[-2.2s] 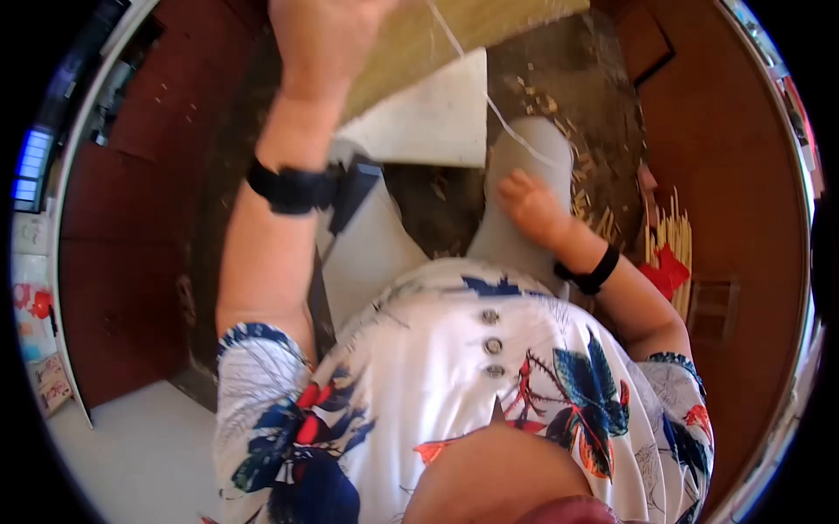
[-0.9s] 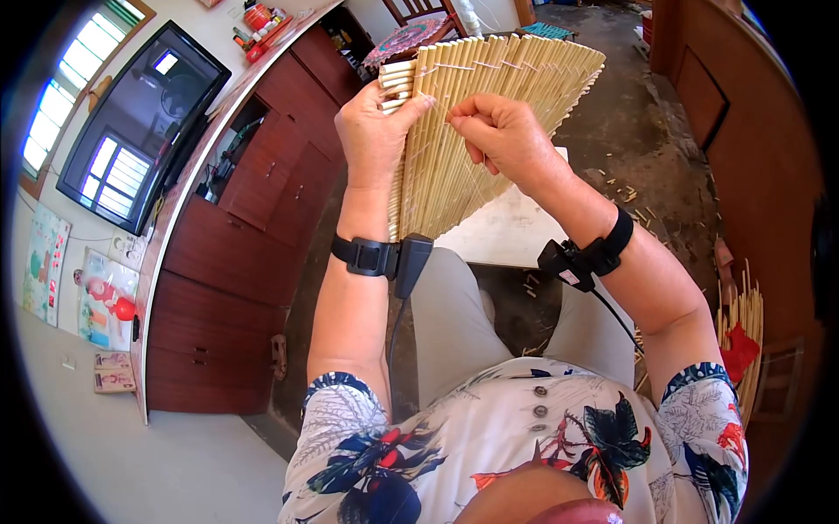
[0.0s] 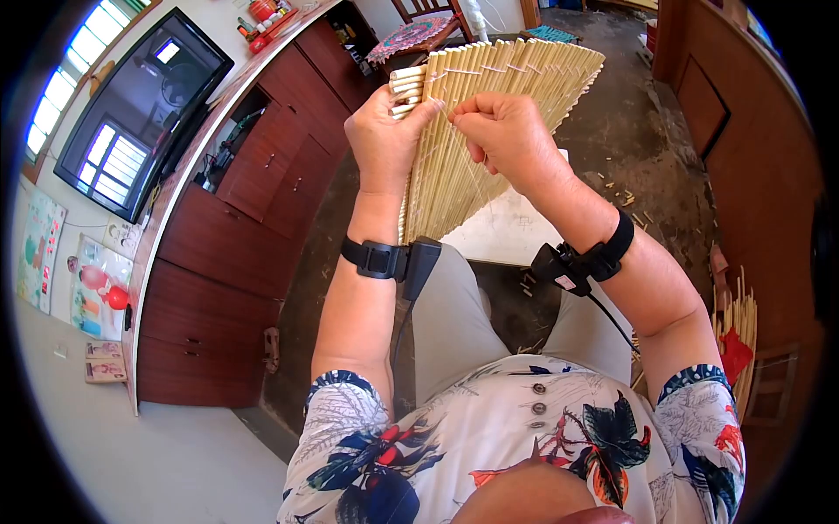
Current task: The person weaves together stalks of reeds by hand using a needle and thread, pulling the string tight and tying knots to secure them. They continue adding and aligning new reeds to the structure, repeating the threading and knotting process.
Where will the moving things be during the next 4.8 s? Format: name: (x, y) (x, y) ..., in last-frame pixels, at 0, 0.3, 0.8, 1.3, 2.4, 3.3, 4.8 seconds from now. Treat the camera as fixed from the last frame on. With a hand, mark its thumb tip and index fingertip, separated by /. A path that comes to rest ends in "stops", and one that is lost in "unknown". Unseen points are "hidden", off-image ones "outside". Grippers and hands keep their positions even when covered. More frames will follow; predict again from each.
stitched reed mat: (478, 124) (513, 139) (519, 237) (514, 242) (526, 136) (514, 201) (509, 221)
needle with white thread: (446, 115) (489, 163) (551, 302) (565, 341) (506, 175) (531, 241) (568, 302)
left hand: (437, 96)/(420, 83) (468, 146)/(450, 129) (522, 282)/(522, 266) (536, 285)/(537, 277) (489, 163)/(466, 154) (512, 230)/(501, 226) (539, 267)/(544, 252)
right hand: (454, 113)/(452, 121) (499, 169)/(498, 182) (553, 301)/(549, 302) (565, 310)/(557, 309) (515, 185)/(510, 192) (541, 253)/(532, 256) (571, 273)/(563, 267)

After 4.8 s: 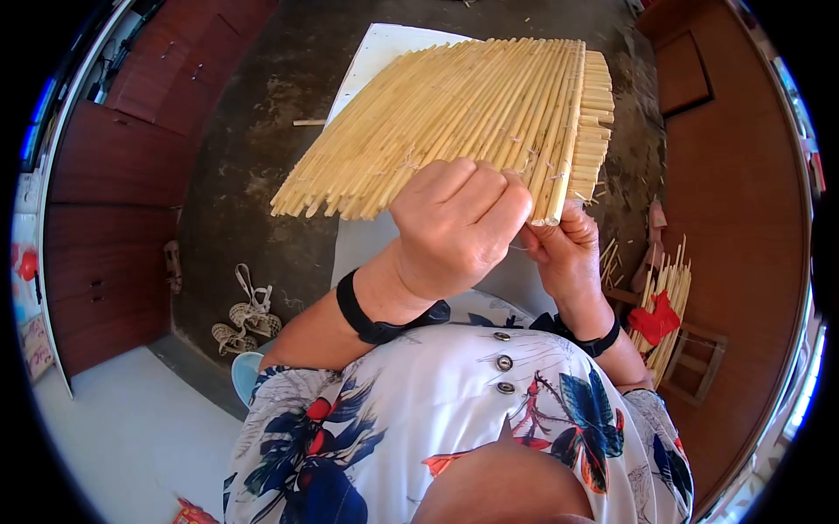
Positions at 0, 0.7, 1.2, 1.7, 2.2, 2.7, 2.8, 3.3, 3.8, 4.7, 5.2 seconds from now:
stitched reed mat: (459, 121) (473, 118) (513, 65) (486, 109) (467, 136) (473, 134) (472, 131) (468, 141) (379, 87) (387, 86) (397, 67)
needle with white thread: (520, 246) (522, 241) (513, 124) (504, 238) (507, 263) (515, 253) (512, 253) (497, 209) (463, 128) (464, 174) (475, 162)
left hand: (493, 197)/(510, 181) (516, 198)/(512, 194) (491, 113)/(485, 101) (492, 171)/(495, 166) (503, 212)/(500, 217) (508, 215)/(510, 218) (505, 215)/(508, 214) (505, 221)/(504, 223) (451, 85)/(458, 65) (476, 128)/(499, 116) (505, 103)/(531, 90)
right hand: (530, 209)/(520, 198) (535, 203)/(526, 197) (522, 136)/(509, 142) (523, 182)/(511, 182) (517, 217)/(509, 211) (527, 210)/(518, 210) (523, 211)/(514, 211) (530, 205)/(517, 202) (546, 150)/(549, 99) (547, 122)/(518, 115) (527, 80)/(531, 79)

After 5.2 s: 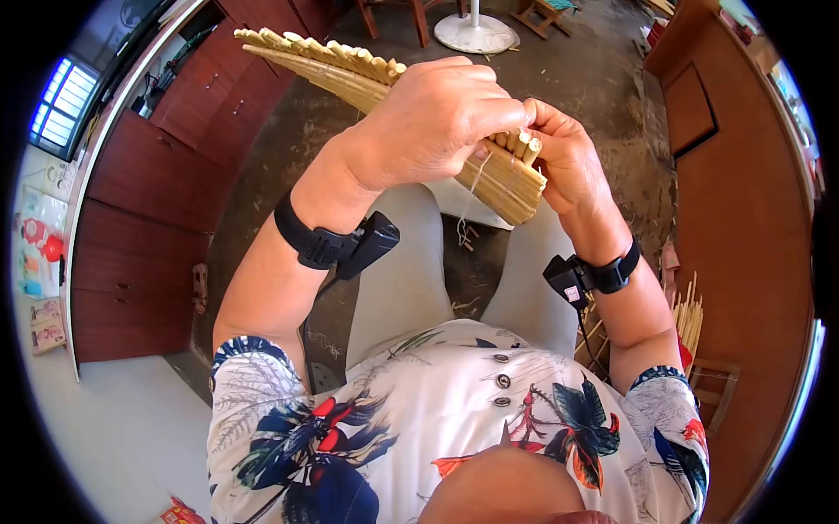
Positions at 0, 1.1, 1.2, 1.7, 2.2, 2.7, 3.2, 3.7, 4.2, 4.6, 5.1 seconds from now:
stitched reed mat: (406, 111) (408, 126) (407, 127) (396, 127) (404, 117) (402, 109) (460, 113) (421, 111) (433, 124) (431, 134) (417, 126)
needle with white thread: (472, 190) (574, 94) (577, 114) (657, 167) (549, 200) (568, 111) (553, 204) (566, 97) (573, 75) (565, 94) (554, 99)
left hand: (489, 138)/(504, 124) (486, 138)/(503, 128) (484, 140)/(503, 133) (473, 136)/(485, 132) (467, 130)/(488, 122) (470, 116)/(488, 106) (478, 130)/(500, 115) (482, 116)/(508, 105) (492, 107)/(518, 102) (493, 125)/(518, 125) (486, 128)/(508, 131)
right hand: (511, 120)/(514, 119) (620, 59)/(610, 65) (649, 53)/(646, 56) (748, 173)/(751, 170) (505, 147)/(489, 143) (565, 108)/(559, 115) (519, 166)/(509, 156) (597, 81)/(589, 89) (611, 51)/(605, 62) (588, 62)/(585, 77) (577, 58)/(574, 75)

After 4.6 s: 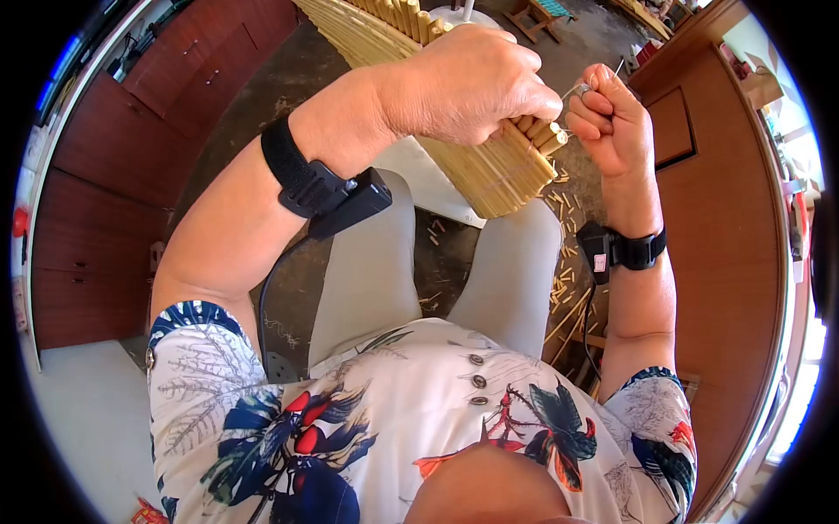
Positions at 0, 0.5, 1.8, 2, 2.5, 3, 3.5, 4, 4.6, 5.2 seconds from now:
stitched reed mat: (439, 105) (424, 97) (415, 73) (412, 80) (369, 68) (320, 169) (330, 174) (334, 181) (358, 175) (350, 191)
needle with white thread: (574, 90) (565, 93) (567, 95) (558, 97) (489, 125) (369, 238) (357, 246) (358, 246) (368, 240) (383, 172)
left hand: (505, 106)/(531, 109) (495, 109)/(519, 114) (496, 79)/(534, 65) (483, 88)/(523, 73) (438, 140)/(473, 57) (332, 275)/(281, 201) (323, 232)/(339, 231) (325, 240)/(331, 231) (336, 230)/(334, 229) (336, 242)/(334, 236)
right hand: (602, 66)/(597, 78) (594, 59)/(589, 74) (589, 46)/(586, 69) (580, 52)/(578, 74) (504, 91)/(501, 109) (374, 213)/(379, 224) (362, 219)/(366, 230) (364, 221)/(369, 234) (370, 218)/(375, 235) (364, 184)/(371, 206)

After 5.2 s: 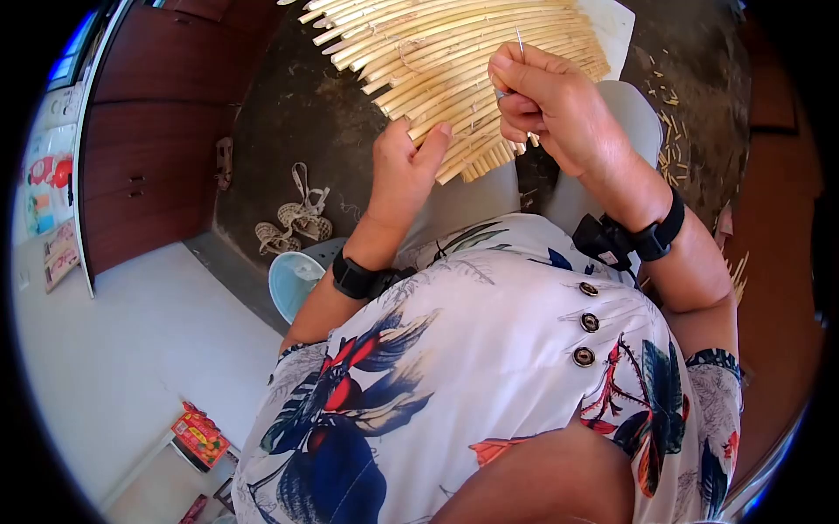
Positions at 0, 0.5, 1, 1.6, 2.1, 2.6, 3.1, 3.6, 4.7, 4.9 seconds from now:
stitched reed mat: (459, 65) (463, 49) (474, 52) (477, 52) (480, 53) (476, 43) (470, 35) (468, 38) outside outside
needle with white thread: (519, 46) (574, 101) (611, 120) (573, 133) (520, 137) (526, 121) (558, 100) (558, 87) (730, 108) (754, 112)
left hand: (443, 124)/(438, 116) (442, 110)/(434, 100) (442, 103)/(437, 88) (438, 93)/(441, 86) (434, 88)/(441, 87) (440, 69)/(450, 76) (432, 57)/(442, 70) (434, 61)/(442, 69) outside outside
right hand: (493, 58)/(502, 86) (595, 41)/(588, 56) (691, 113)/(681, 111) (628, 127)/(614, 134) (532, 154)/(525, 166) (539, 131)/(534, 117) (580, 116)/(574, 100) (588, 57)/(587, 50) unknown

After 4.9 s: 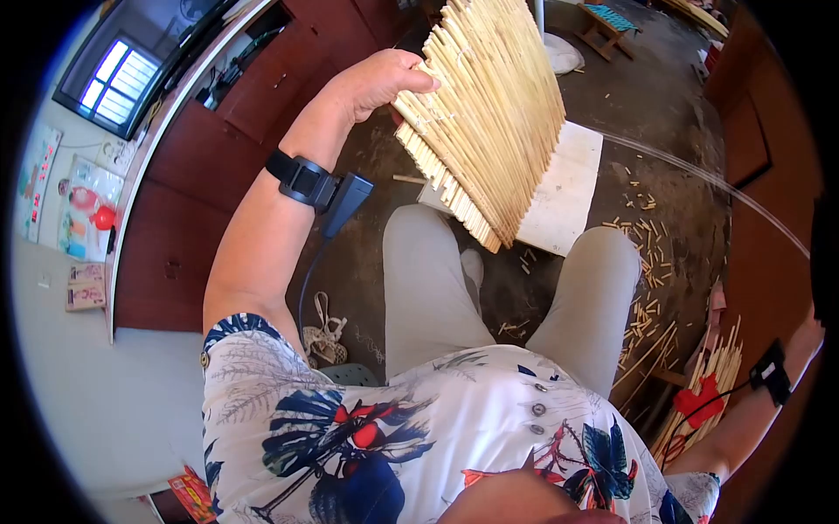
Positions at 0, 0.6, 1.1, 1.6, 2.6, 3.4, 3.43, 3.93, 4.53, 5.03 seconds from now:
stitched reed mat: (488, 115) (547, 111) (574, 85) (545, 107) (488, 65) (428, 51) (427, 51) (488, 93) (489, 116) (496, 113)
needle with white thread: (708, 177) (515, 125) hidden hidden hidden hidden hidden (649, 222) (619, 253) (634, 196)
left hand: (440, 81)/(442, 84) (503, 76)/(496, 77) (470, 123)/(465, 85) (441, 113)/(437, 87) (458, 75)/(453, 54) (405, 107)/(404, 87) (403, 107)/(402, 89) (416, 102)/(401, 94) (396, 99)/(382, 91) (398, 98)/(382, 86)

